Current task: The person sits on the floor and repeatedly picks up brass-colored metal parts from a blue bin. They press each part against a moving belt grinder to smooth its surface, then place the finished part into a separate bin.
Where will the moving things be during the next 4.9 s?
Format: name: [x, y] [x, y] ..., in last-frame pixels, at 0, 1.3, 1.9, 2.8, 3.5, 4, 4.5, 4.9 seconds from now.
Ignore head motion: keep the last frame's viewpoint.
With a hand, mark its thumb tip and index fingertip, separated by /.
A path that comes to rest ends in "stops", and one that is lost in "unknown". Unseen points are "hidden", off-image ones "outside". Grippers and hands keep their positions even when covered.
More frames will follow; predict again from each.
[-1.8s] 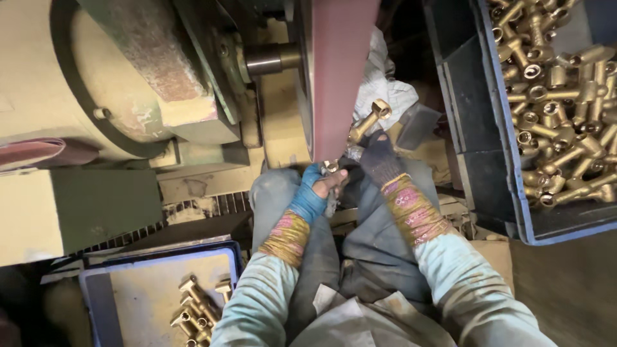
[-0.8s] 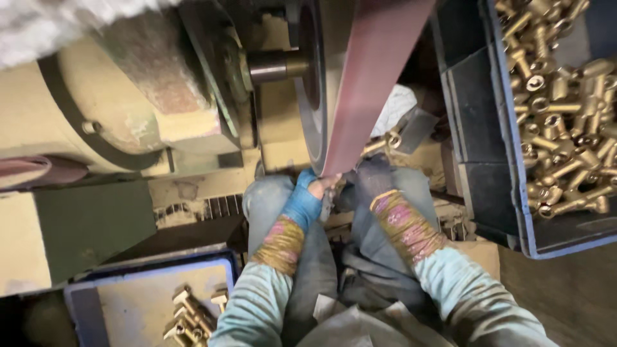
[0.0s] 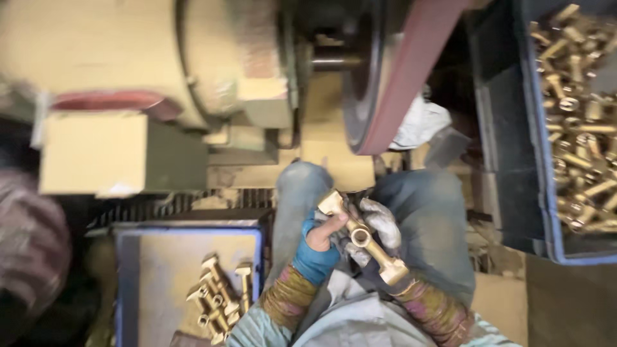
brass fitting with T-shaped ends: [362, 238] hidden hidden [185, 277] stops
brass fitting with T-shaped ends: hidden hidden [563, 196] [363, 219] [361, 207] [354, 205] [353, 213] [353, 206]
small grey rag: [337, 229] hidden hidden [345, 192] [345, 185] [342, 184] stops
left hand: [344, 217]/[350, 213] [270, 200]/[264, 183] [309, 215]/[306, 206] [357, 201]/[355, 183] [355, 192]/[358, 178] [352, 187]/[346, 178] [351, 185]/[352, 187] [347, 180]/[353, 180]
right hand: [353, 249]/[375, 221] [539, 173]/[566, 167] [610, 210]/[607, 219] [357, 233]/[355, 201] [353, 222]/[347, 192] [344, 211]/[343, 193] [343, 218]/[344, 206] [352, 212]/[348, 199]

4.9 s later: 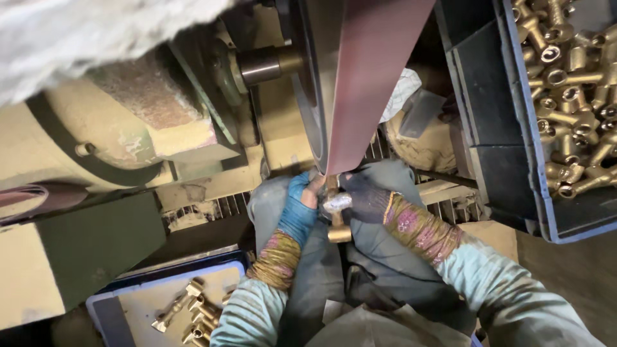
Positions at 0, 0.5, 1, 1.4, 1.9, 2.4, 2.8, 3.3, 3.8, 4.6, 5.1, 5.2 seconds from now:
brass fitting with T-shaped ends: [335, 200] [334, 189] [337, 199] [335, 199] [336, 198] [353, 230] [348, 204] [340, 191] [346, 194] [338, 200] [339, 185] [335, 178]
small grey rag: [316, 180] [315, 180] [314, 181] [316, 190] [319, 202] [323, 218] [320, 185] hidden hidden [320, 172] [316, 183] [315, 187]
left hand: [323, 172]/[330, 169] [320, 174]/[329, 171] [327, 184]/[321, 175] [320, 172]/[327, 172] [322, 169]/[328, 167] [356, 222]/[332, 207] [336, 187]/[334, 171] [321, 172]/[331, 171] [329, 169]/[336, 172] [330, 172]/[331, 167] [325, 179]/[331, 170] [324, 180]/[330, 166]
right hand: [335, 207]/[328, 194] [331, 214]/[322, 201] [327, 216]/[317, 199] [326, 211]/[314, 192] [325, 211]/[311, 188] [348, 245]/[341, 212] [343, 223]/[334, 205] [333, 210]/[328, 202] [339, 213]/[337, 205] [329, 208]/[326, 200] [333, 199]/[327, 194] [334, 201]/[324, 194]

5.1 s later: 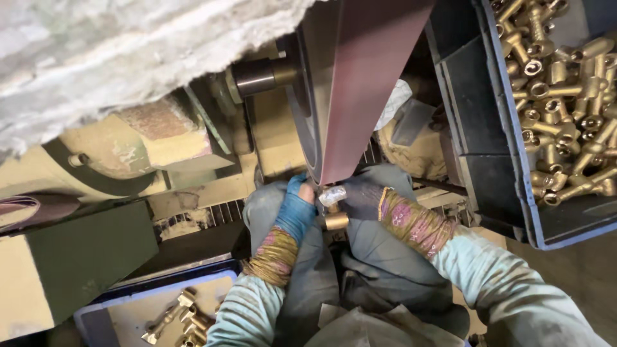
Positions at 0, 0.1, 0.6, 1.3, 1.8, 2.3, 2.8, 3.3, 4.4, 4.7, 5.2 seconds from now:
brass fitting with T-shaped ends: [332, 191] [328, 184] [361, 236] [351, 264] [333, 198] [332, 208] [330, 190] [334, 206] [329, 183] [346, 228] [345, 223]
small grey rag: [308, 189] [307, 193] [301, 208] [325, 236] [313, 185] [314, 180] [313, 179] [313, 177] [315, 199] [316, 205] [310, 208]
left hand: [318, 184]/[324, 175] [317, 185]/[323, 171] [309, 217]/[302, 197] [349, 250]/[342, 226] [326, 188]/[322, 173] [323, 180]/[323, 178] [320, 176]/[328, 173] [324, 179]/[327, 171] [323, 180]/[328, 173] [325, 219]/[327, 192] [325, 224]/[310, 197]
right hand: [325, 205]/[319, 200] [326, 207]/[317, 200] [358, 246]/[349, 220] [337, 271]/[335, 253] [318, 206]/[318, 199] [317, 216]/[319, 209] [328, 211]/[321, 203] [324, 200]/[316, 197] [321, 202]/[315, 194] [352, 218]/[348, 203] [352, 209]/[347, 197]

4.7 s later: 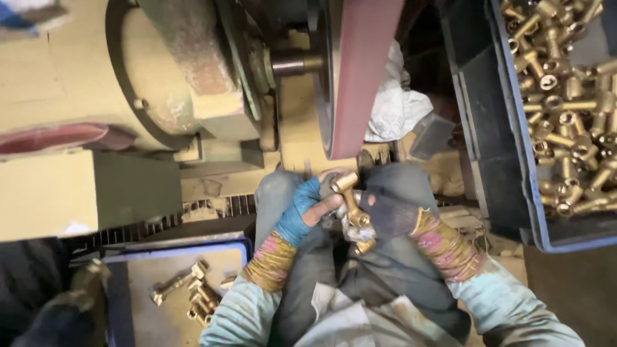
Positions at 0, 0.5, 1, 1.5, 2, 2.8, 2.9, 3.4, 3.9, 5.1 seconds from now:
brass fitting with T-shaped ends: [356, 214] [355, 212] [346, 202] [346, 187] [347, 195] [345, 195] [347, 186] [348, 192] [342, 204] [374, 148]
small grey rag: [330, 188] [324, 188] [323, 178] [324, 175] [326, 172] [327, 172] [327, 172] [328, 173] hidden [343, 208]
left hand: [337, 200]/[341, 177] [337, 204]/[325, 179] [332, 175]/[336, 171] [335, 180]/[342, 173] [337, 179]/[340, 165] [336, 175]/[341, 174] [334, 173]/[341, 172] [338, 177]/[339, 164] [328, 182]/[330, 185] [358, 179]/[352, 182]
right hand: [362, 208]/[359, 193] [363, 204]/[358, 193] [339, 212]/[332, 197] [331, 188]/[325, 180] [340, 210]/[337, 197] [336, 198]/[335, 192] [336, 179]/[330, 179] [340, 209]/[334, 196] [336, 207]/[333, 202] [363, 156]/[373, 140]

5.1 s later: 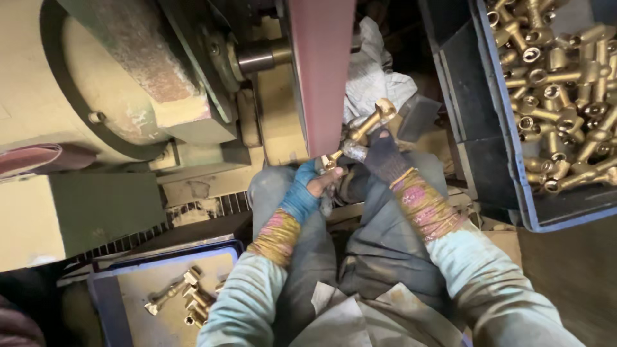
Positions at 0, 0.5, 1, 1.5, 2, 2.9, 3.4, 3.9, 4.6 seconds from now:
brass fitting with T-shaped ends: [355, 137] [361, 132] [360, 146] [363, 151] [366, 161] [375, 133] [361, 143] [365, 151] [383, 218]
small grey rag: [327, 200] [333, 197] [323, 202] [321, 202] [320, 209] [334, 202] [322, 194] [317, 201] [327, 217]
left hand: [340, 170]/[335, 173] [338, 164]/[339, 173] [334, 170]/[333, 173] [340, 167]/[337, 178] [326, 181]/[334, 188] [341, 171]/[341, 175] [334, 164]/[332, 174] [339, 179]/[336, 183] [329, 200]/[337, 202]
right hand: [344, 146]/[354, 129] [334, 146]/[333, 132] [345, 178]/[343, 159] [351, 188]/[353, 164] [355, 178]/[364, 153] [346, 141]/[355, 124] [350, 162]/[357, 145] [356, 166]/[359, 148] [390, 209]/[379, 193]

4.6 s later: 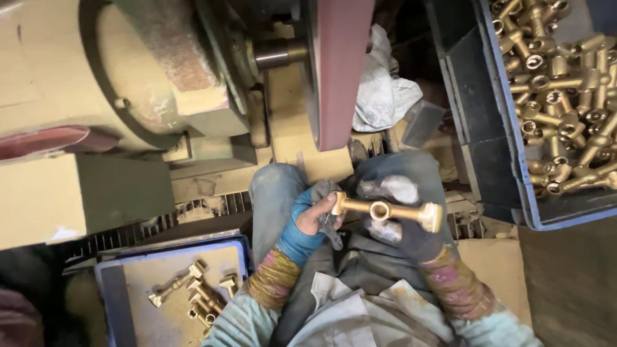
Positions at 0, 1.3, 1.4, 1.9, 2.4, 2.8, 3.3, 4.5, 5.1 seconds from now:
brass fitting with T-shaped ends: [383, 210] [373, 129] [367, 139] [369, 144] [382, 181] [362, 135] [373, 130] [304, 205] [211, 288]
small grey rag: [328, 212] [335, 189] [332, 190] [325, 189] [328, 210] [332, 195] [337, 193] [291, 204] hidden
left hand: [330, 195]/[338, 197] [345, 160]/[343, 165] [344, 163]/[340, 170] [343, 160]/[338, 169] [336, 181]/[343, 198] [346, 172]/[343, 171] [344, 164]/[344, 167] [290, 185]/[297, 177] [206, 251]/[196, 254]
right hand: [389, 197]/[379, 182] [346, 139]/[356, 130] [347, 141]/[357, 132] [352, 159]/[363, 152] [370, 191]/[380, 165] [356, 146]/[366, 125] [358, 145]/[364, 125] [295, 222]/[297, 200] [360, 208]/[361, 198]

